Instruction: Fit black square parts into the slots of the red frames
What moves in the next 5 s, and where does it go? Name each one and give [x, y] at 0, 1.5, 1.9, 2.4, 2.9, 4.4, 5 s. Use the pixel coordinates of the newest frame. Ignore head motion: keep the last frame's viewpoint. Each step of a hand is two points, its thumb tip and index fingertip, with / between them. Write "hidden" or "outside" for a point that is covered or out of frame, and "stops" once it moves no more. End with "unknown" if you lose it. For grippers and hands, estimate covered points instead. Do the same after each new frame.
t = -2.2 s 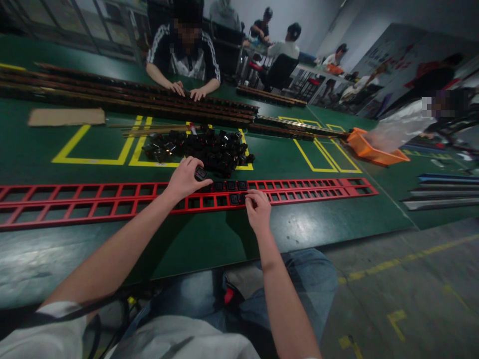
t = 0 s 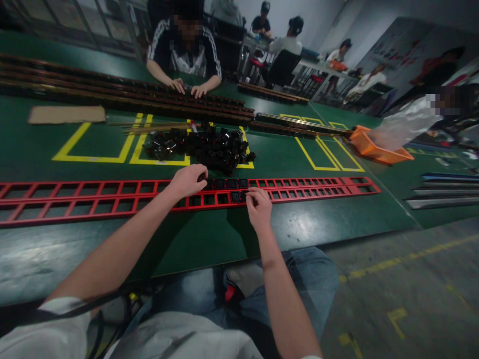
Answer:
black square part: [201, 177] hidden hidden hidden hidden [193, 184] [193, 184]
left hand: [203, 181]/[205, 179] [204, 182]/[207, 181] [202, 177]/[199, 179] [204, 180]/[203, 180] [211, 181]/[203, 178] [175, 165]/[173, 152] [169, 166]/[165, 157]

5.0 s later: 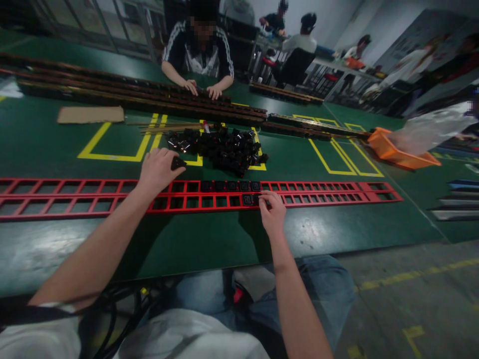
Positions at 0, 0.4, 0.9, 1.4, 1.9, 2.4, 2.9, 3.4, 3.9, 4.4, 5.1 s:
black square part: [177, 163] [189, 174] [188, 177] [186, 181] [191, 182] [191, 185] [191, 185] [192, 185] [193, 186] [190, 184] [252, 186]
left hand: [183, 167]/[179, 158] [191, 180]/[194, 163] [197, 183]/[195, 168] [195, 178]/[197, 179] [200, 189]/[197, 179] [201, 192]/[201, 180] [201, 193]/[202, 179] [201, 193]/[201, 181] [200, 192]/[197, 184] [196, 187]/[199, 182] [180, 182]/[177, 183]

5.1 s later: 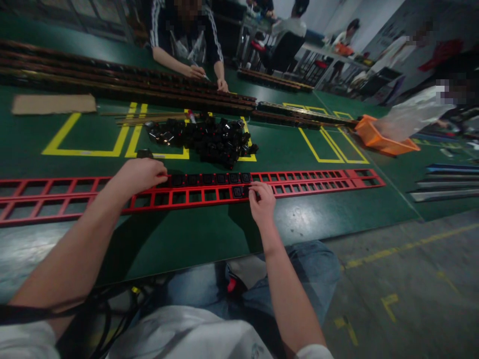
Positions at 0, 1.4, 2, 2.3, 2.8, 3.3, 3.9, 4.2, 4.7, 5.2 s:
long red slotted frame: [207, 181] [258, 178] stops
black square part: [144, 155] hidden [184, 163] [214, 169] [224, 177] [228, 178] stops
left hand: [166, 176]/[163, 178] [166, 161]/[158, 141] [191, 171]/[187, 158] [219, 177]/[215, 165] [231, 182]/[229, 171] [231, 185]/[234, 171] stops
right hand: [253, 189]/[247, 190] [243, 194]/[240, 181] [235, 186]/[233, 176] [236, 186]/[233, 178] [251, 183]/[243, 181] stops

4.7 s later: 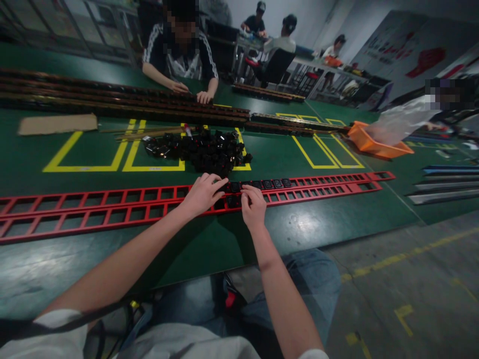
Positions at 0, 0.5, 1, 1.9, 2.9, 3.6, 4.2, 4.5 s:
black square part: hidden hidden hidden hidden [202, 172] [201, 179] [202, 180] [205, 182]
left hand: [223, 192]/[227, 181] [224, 192]/[227, 183] [222, 190]/[225, 183] [200, 176]/[200, 168] [198, 175]/[209, 167] [208, 184]/[208, 171] [211, 185]/[207, 174] [211, 187]/[210, 174]

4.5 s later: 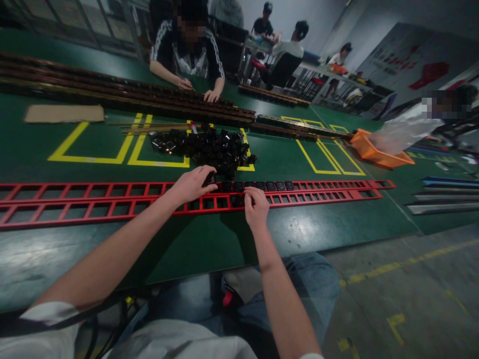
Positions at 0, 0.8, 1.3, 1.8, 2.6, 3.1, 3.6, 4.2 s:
black square part: [210, 179] [213, 186] [213, 187] [226, 187] stops
left hand: [215, 185]/[215, 172] [216, 192]/[223, 179] [217, 192]/[220, 181] [216, 183]/[221, 175] [216, 184]/[216, 169] [215, 181]/[213, 176] [208, 176]/[213, 171] [206, 187]/[212, 180]

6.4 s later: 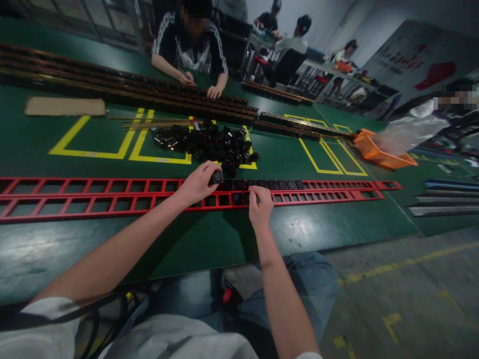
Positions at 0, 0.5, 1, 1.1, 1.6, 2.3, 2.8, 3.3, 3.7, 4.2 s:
left hand: [216, 182]/[222, 172] [219, 186]/[225, 174] [220, 189]/[226, 179] [220, 189]/[225, 179] [220, 189]/[226, 178] [219, 188]/[225, 179] [218, 189]/[226, 180] [216, 181]/[221, 179] stops

